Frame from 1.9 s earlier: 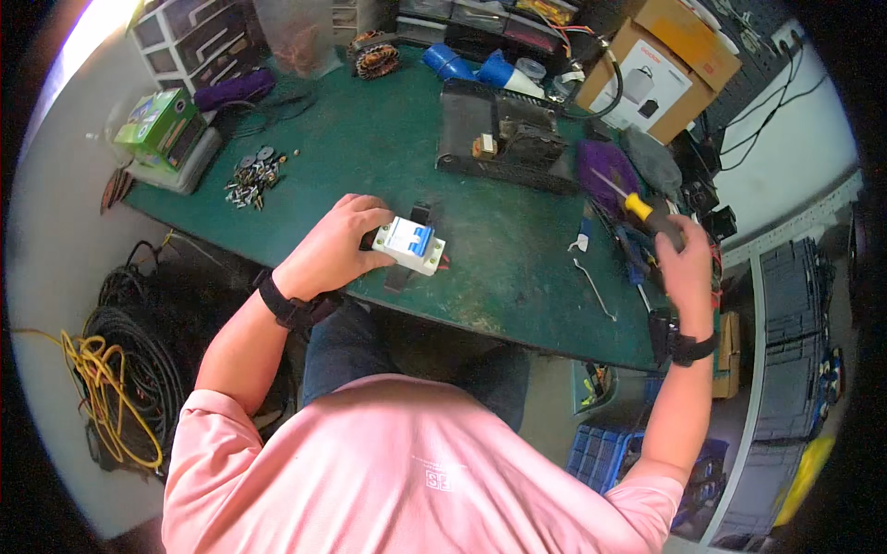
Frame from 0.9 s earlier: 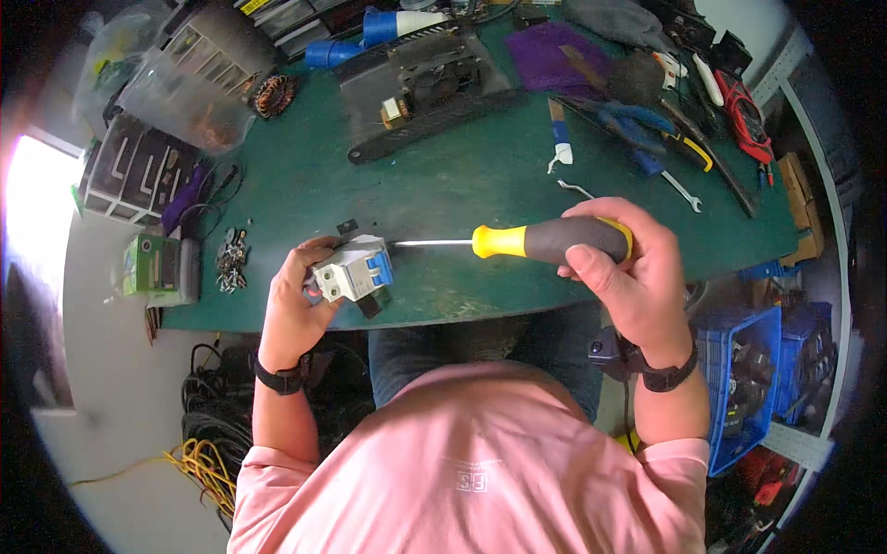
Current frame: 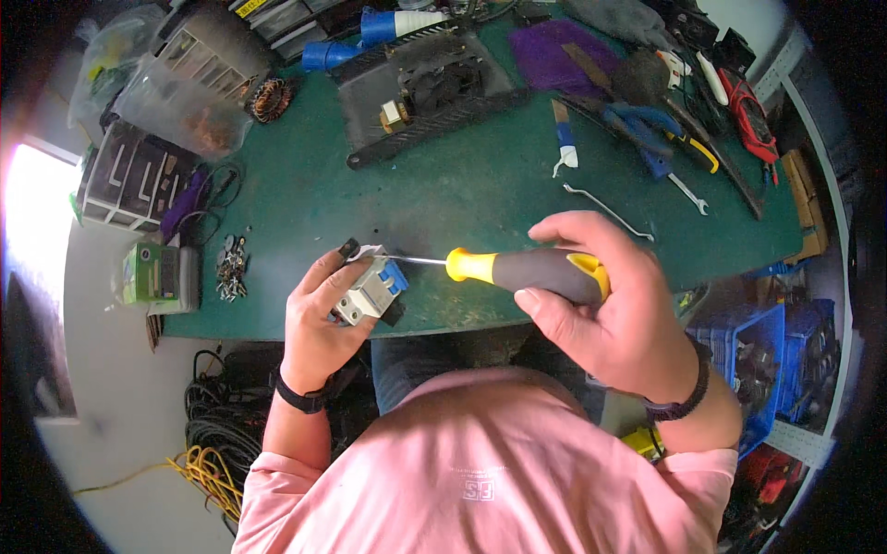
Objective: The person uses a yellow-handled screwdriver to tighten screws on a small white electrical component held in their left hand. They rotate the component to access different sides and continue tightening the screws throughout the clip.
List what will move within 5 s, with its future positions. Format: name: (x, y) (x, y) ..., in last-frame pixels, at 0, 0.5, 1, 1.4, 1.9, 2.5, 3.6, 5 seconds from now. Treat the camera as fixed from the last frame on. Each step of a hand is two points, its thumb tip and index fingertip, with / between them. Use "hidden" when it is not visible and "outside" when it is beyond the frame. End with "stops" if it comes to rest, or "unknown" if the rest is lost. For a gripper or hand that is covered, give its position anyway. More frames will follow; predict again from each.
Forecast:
white and blue circuit breaker: (370, 288) (375, 289) (370, 293) (367, 291) (355, 292) (334, 298) (347, 292) (342, 290)
yellow and gray screwdriver: (499, 269) (506, 260) (503, 277) (507, 271) (478, 275) hidden (448, 277) (452, 278)
left hand: (371, 311)/(367, 261) (369, 308)/(373, 258) (368, 310)/(367, 267) (364, 308)/(365, 265) (358, 304)/(354, 267) (353, 303)/(345, 265) stops
right hand: (524, 301)/(541, 249) (533, 283)/(527, 246) (529, 314)/(518, 263) (525, 306)/(528, 228) (495, 335)/(489, 231) (479, 338)/(446, 259) (488, 318)/(469, 238) (484, 330)/(485, 244)

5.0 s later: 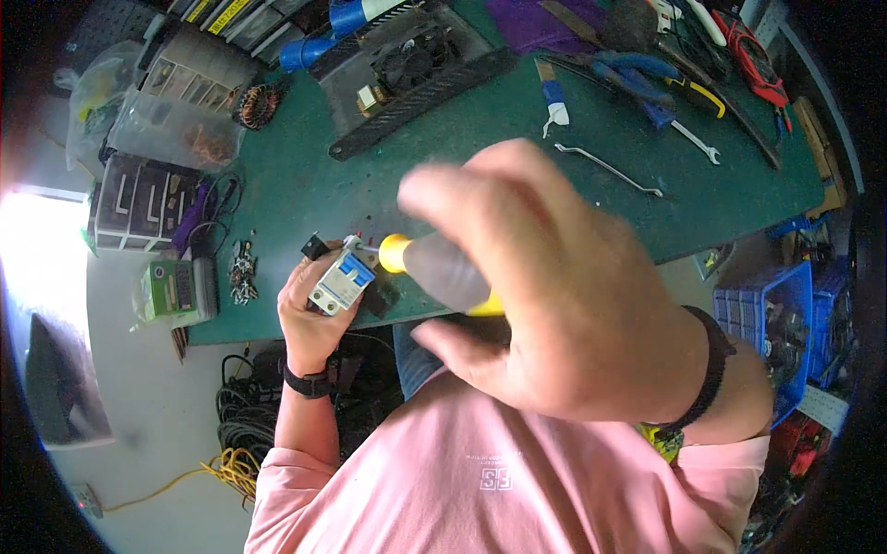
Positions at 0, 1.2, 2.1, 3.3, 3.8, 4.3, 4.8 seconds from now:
white and blue circuit breaker: (342, 280) (345, 279) (346, 277) (345, 277) (361, 277) stops
yellow and gray screwdriver: (413, 258) (431, 267) (450, 251) (465, 277) (491, 271) (497, 263) (484, 290)
left hand: (353, 291)/(342, 256) (355, 292)/(341, 258) (357, 293)/(343, 255) (356, 292)/(341, 257) (361, 292)/(353, 249) stops
right hand: (462, 311)/(438, 217) (443, 316)/(431, 188) (526, 282)/(480, 262) (507, 306)/(495, 267) (503, 303)/(521, 245) (519, 283)/(520, 251) (523, 321)/(498, 291)

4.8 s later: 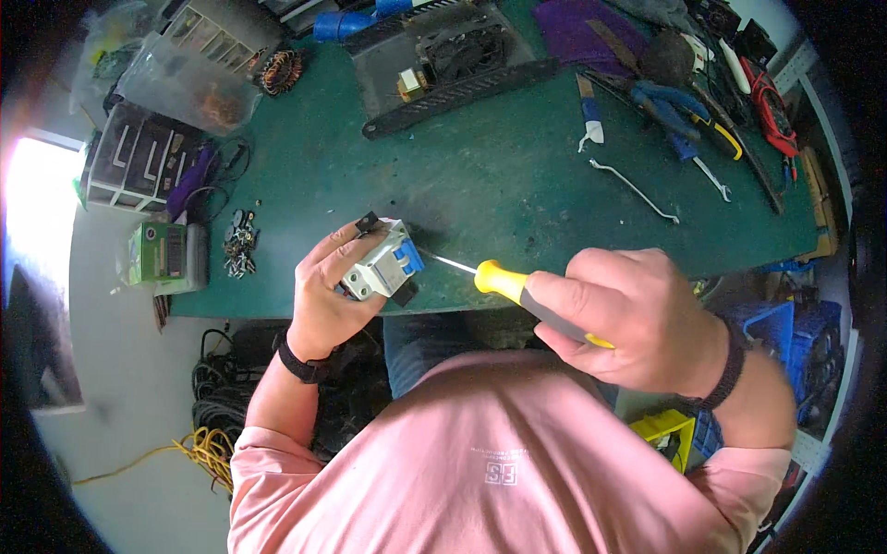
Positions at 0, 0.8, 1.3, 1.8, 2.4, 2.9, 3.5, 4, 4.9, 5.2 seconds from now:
white and blue circuit breaker: (381, 263) (383, 262) (389, 261) (397, 258) (400, 255) (386, 264) (369, 260) (359, 261) stops
yellow and gray screwdriver: (524, 289) (534, 283) (541, 264) (569, 240) (574, 235) (532, 274) (478, 275) (471, 283) (455, 271) (468, 270)
left hand: (380, 282)/(381, 235) (376, 287)/(376, 237) (389, 291)/(358, 244) (389, 286)/(367, 241) (387, 282)/(369, 239) (398, 299)/(364, 251) (379, 294)/(347, 249) (366, 283)/(341, 246) stops
right hand: (556, 323)/(541, 291) (556, 328)/(575, 251) (579, 284)/(597, 212) (603, 248)/(616, 185) (603, 251)/(622, 188) (557, 313)/(589, 217) (506, 319)/(530, 238) (492, 335)/(498, 231) (486, 343)/(481, 243) (482, 332)/(490, 214)

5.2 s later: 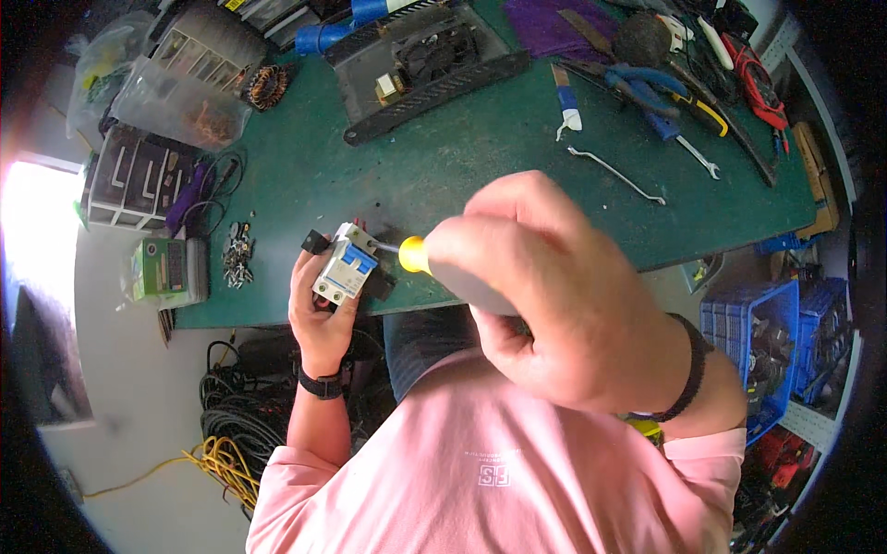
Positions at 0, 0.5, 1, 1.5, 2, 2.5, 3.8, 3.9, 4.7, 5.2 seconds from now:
white and blue circuit breaker: (346, 266) (349, 265) (348, 263) (355, 262) (364, 260) (357, 257) (359, 243) (360, 244) (368, 239) (370, 240)
yellow and gray screwdriver: (434, 260) (457, 252) (453, 237) (462, 237) (477, 242) (443, 257) (471, 280) (468, 283) (476, 260) (484, 263)
left hand: (359, 285)/(327, 253) (351, 289)/(322, 255) (357, 292)/(296, 243) (380, 295)/(318, 243) (393, 289)/(327, 235) (365, 279)/(322, 244) (360, 269)/(325, 220) stops
right hand: (455, 322)/(447, 204) (476, 293)/(474, 209) (495, 256)/(496, 183) (487, 270)/(509, 180) (498, 257)/(524, 190) (491, 296)/(463, 243) (515, 307)/(521, 248) (509, 310)/(516, 254) (503, 271)/(533, 245) (507, 282)/(514, 256)

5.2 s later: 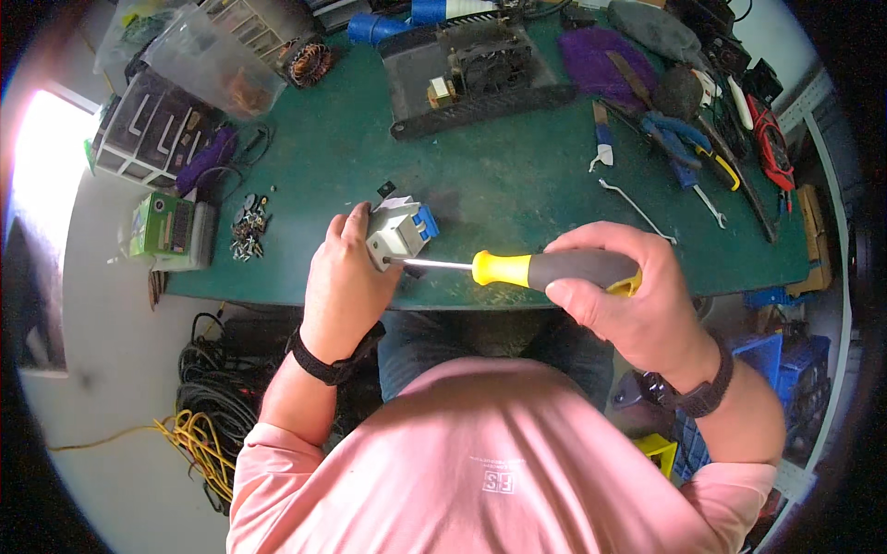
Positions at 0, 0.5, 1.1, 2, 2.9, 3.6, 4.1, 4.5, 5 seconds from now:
white and blue circuit breaker: (399, 234) (400, 237) (400, 234) (404, 238) (410, 238) (407, 232) (409, 229) (410, 228) (416, 225)
yellow and gray screwdriver: (529, 271) (530, 279) (520, 272) (522, 284) (536, 272) (536, 274) (534, 264) (535, 263) (551, 263)
left hand: (389, 262)/(364, 205) (388, 265)/(365, 206) (391, 262)/(368, 204) (399, 263)/(377, 210) (404, 264)/(381, 208) (403, 262)/(377, 208) (406, 259)/(379, 204) stops
right hand: (550, 292)/(556, 270) (561, 292)/(565, 257) (562, 286)/(573, 220) (564, 311)/(584, 212) (572, 307)/(599, 201) (566, 300)/(597, 220) (563, 293)/(593, 211) (563, 289)/(591, 203) (574, 287)/(605, 194)

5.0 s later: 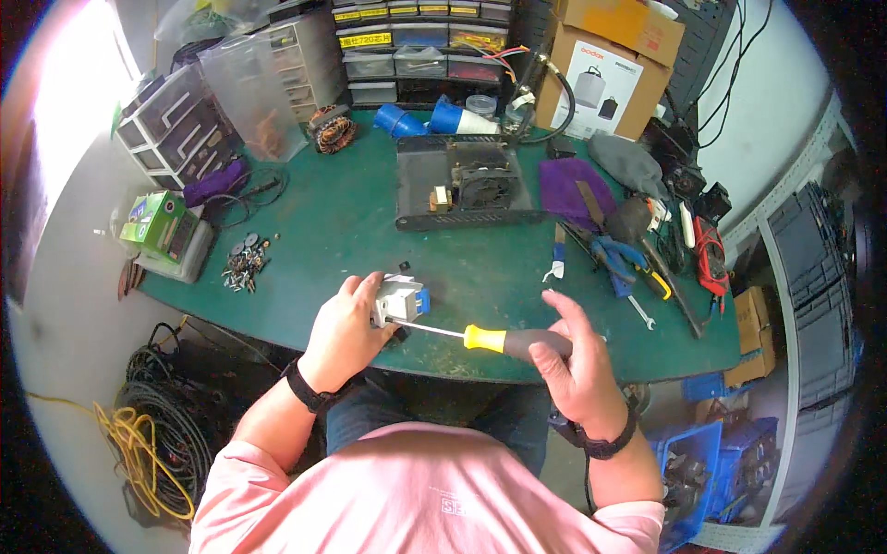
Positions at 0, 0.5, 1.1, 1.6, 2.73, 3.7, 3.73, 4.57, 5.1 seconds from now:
yellow and gray screwdriver: (504, 342) (514, 333) (526, 338) (514, 334) (514, 331) (521, 331) (522, 330) (508, 332) (511, 327)
left hand: (390, 325)/(378, 276) (399, 324)/(387, 276) (397, 321)/(385, 274) (387, 323)/(383, 270) (388, 322)/(380, 271) (411, 323)/(391, 273) stops
right hand: (520, 361)/(550, 297) (549, 338)/(552, 303) (548, 365)/(565, 326) (536, 361)/(549, 321) (536, 348)/(543, 323) (553, 318)/(539, 345) (555, 317)/(540, 346) (529, 356)/(544, 318) (534, 343)/(556, 306)

